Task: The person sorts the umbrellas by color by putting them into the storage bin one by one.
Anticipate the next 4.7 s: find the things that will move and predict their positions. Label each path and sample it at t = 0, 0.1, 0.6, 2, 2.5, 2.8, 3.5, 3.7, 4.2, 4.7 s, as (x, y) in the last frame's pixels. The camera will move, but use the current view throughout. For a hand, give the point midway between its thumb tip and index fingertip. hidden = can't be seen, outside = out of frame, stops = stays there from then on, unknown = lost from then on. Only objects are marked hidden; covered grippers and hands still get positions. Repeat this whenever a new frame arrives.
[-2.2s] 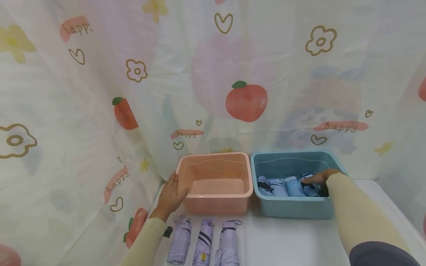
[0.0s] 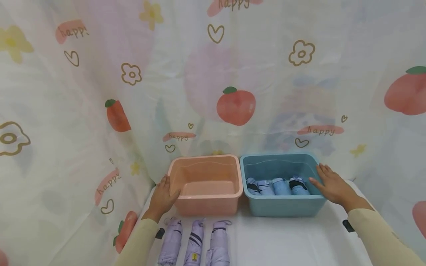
lavender folded umbrella: (170, 243) (170, 243) (170, 243) (174, 241) (180, 241) (178, 241) (159, 225) (158, 213) (188, 186) (203, 175)
left hand: (182, 183) (182, 183) (180, 182) (182, 239) (191, 238) (189, 238) (169, 224) (171, 212) (199, 185) (215, 176)

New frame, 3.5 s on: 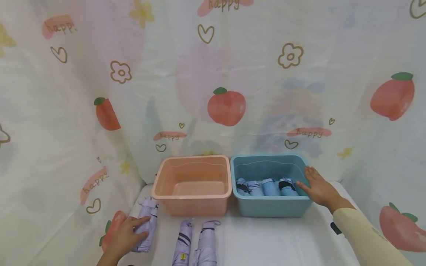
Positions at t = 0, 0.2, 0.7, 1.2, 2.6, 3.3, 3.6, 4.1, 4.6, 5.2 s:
lavender folded umbrella: (146, 225) (146, 213) (177, 186) (193, 175) hidden hidden hidden (216, 189) stops
left hand: (157, 224) (159, 211) (188, 185) (205, 176) unknown

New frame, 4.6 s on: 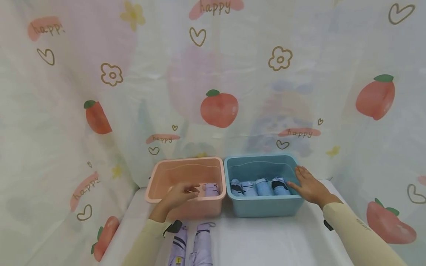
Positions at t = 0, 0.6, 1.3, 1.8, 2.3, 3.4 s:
lavender striped umbrella with yellow tag: (179, 247) (179, 247) (178, 247) (182, 246) (181, 247) (171, 187)
left hand: (205, 189) (192, 217) (187, 244) (197, 244) (195, 250) (185, 183)

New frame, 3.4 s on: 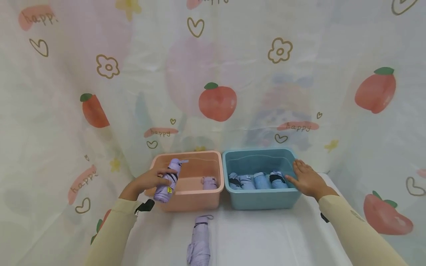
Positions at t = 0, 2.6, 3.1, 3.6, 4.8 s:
lavender striped umbrella with yellow tag: (168, 181) hidden hidden (199, 184) (199, 184)

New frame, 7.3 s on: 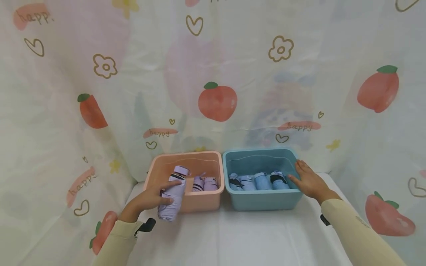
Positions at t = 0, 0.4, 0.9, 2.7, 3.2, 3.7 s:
lavender umbrella with dark band: (173, 194) (176, 173) (175, 177) hidden hidden (182, 184)
left hand: (185, 191) (188, 171) (187, 176) unknown

